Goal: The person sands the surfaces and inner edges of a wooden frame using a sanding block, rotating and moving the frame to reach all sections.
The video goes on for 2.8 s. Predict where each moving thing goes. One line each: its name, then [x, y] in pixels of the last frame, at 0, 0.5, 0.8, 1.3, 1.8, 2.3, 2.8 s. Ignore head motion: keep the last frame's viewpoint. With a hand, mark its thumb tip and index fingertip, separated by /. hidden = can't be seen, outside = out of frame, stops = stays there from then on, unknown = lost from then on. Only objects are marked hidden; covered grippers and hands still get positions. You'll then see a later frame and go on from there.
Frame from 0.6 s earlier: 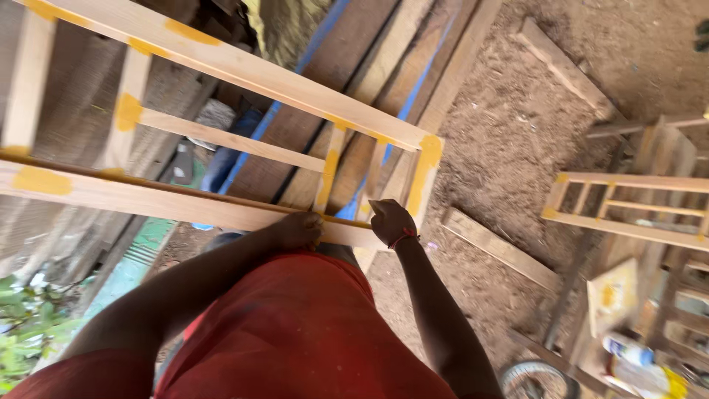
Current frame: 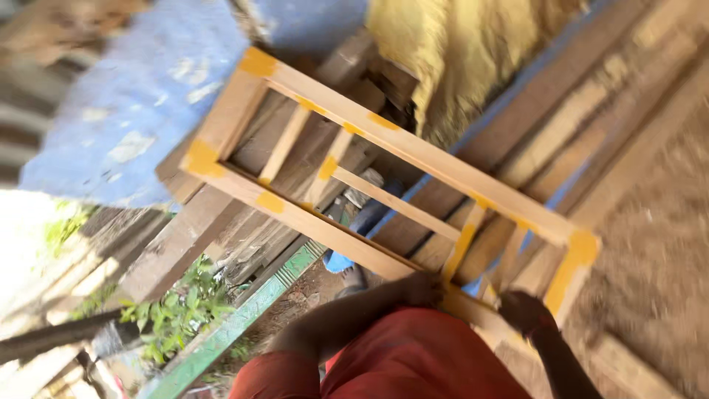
wooden frame with yellow patches: [393, 205] [406, 188] [412, 194] [402, 200] [415, 211] [359, 210] [418, 196]
small flat sanding block with yellow tip: [494, 295] [488, 260] [479, 250] [453, 254] [438, 254] [418, 252] [493, 337]
left hand: [445, 298]/[444, 294] [419, 265]/[424, 262] [403, 232]/[403, 228] [379, 185]/[379, 183] [396, 219]/[396, 216] [376, 251]/[378, 253] [455, 301]/[445, 293]
right hand: [495, 301]/[498, 291] [488, 265]/[482, 249] [481, 259]/[475, 241] [452, 266]/[453, 247] [430, 253]/[435, 238] [431, 254]/[429, 239] [496, 339]/[498, 329]

